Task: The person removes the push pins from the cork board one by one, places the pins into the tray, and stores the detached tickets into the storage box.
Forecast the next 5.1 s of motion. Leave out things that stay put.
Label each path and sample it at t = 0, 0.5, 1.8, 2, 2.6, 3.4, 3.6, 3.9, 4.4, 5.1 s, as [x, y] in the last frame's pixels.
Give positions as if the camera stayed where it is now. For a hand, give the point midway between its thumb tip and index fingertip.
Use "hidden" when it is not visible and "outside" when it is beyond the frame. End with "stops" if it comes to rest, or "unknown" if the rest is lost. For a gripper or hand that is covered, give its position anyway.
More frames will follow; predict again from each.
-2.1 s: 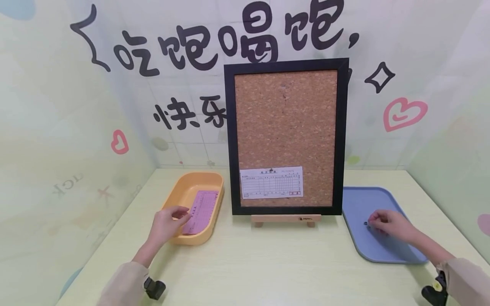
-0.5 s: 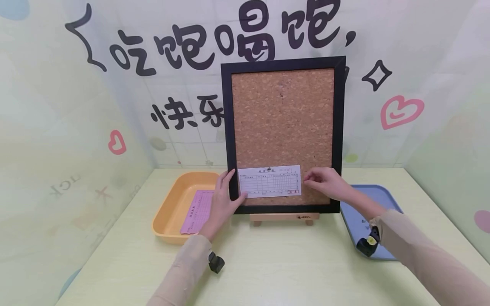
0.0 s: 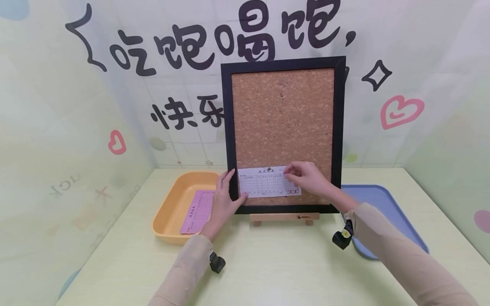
left hand: [234, 181] [234, 181] [234, 181] [234, 181] [234, 181] [234, 181] [234, 181] [234, 181] [232, 178] [236, 169]
right hand: [278, 175] [266, 170] [263, 170] [262, 170] [263, 171] [264, 170] [264, 171] [264, 172] [271, 177] [273, 178]

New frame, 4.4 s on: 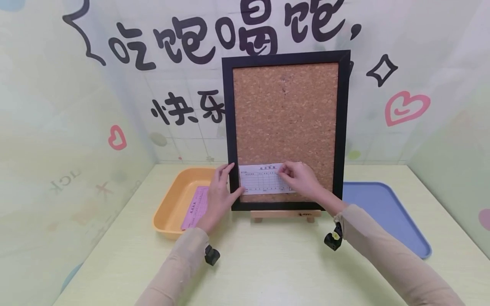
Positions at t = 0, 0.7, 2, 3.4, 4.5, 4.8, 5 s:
white paper ticket: [270, 178] [270, 179] [271, 179] [270, 180] [215, 188] [205, 190] [200, 190]
small dark push pin: hidden hidden hidden hidden [343, 185] [351, 190] [355, 192]
left hand: [233, 175] [237, 166] [240, 170] [236, 174] [180, 186] [169, 189] [165, 190]
right hand: [272, 174] [274, 175] [274, 176] [283, 182] [338, 187] [344, 191] [349, 193]

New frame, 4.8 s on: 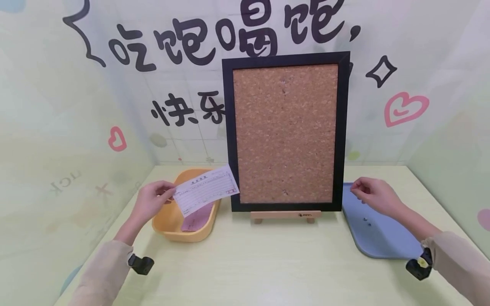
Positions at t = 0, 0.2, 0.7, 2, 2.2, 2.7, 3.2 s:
white paper ticket: [205, 190] [201, 191] [189, 191] [201, 207] stops
small dark push pin: [351, 190] [355, 193] [362, 199] [365, 215] [365, 219] stops
left hand: [170, 190] [165, 190] [157, 194] [179, 215] stops
right hand: [344, 191] [348, 193] [355, 199] [358, 215] [359, 219] [357, 224] [359, 219]

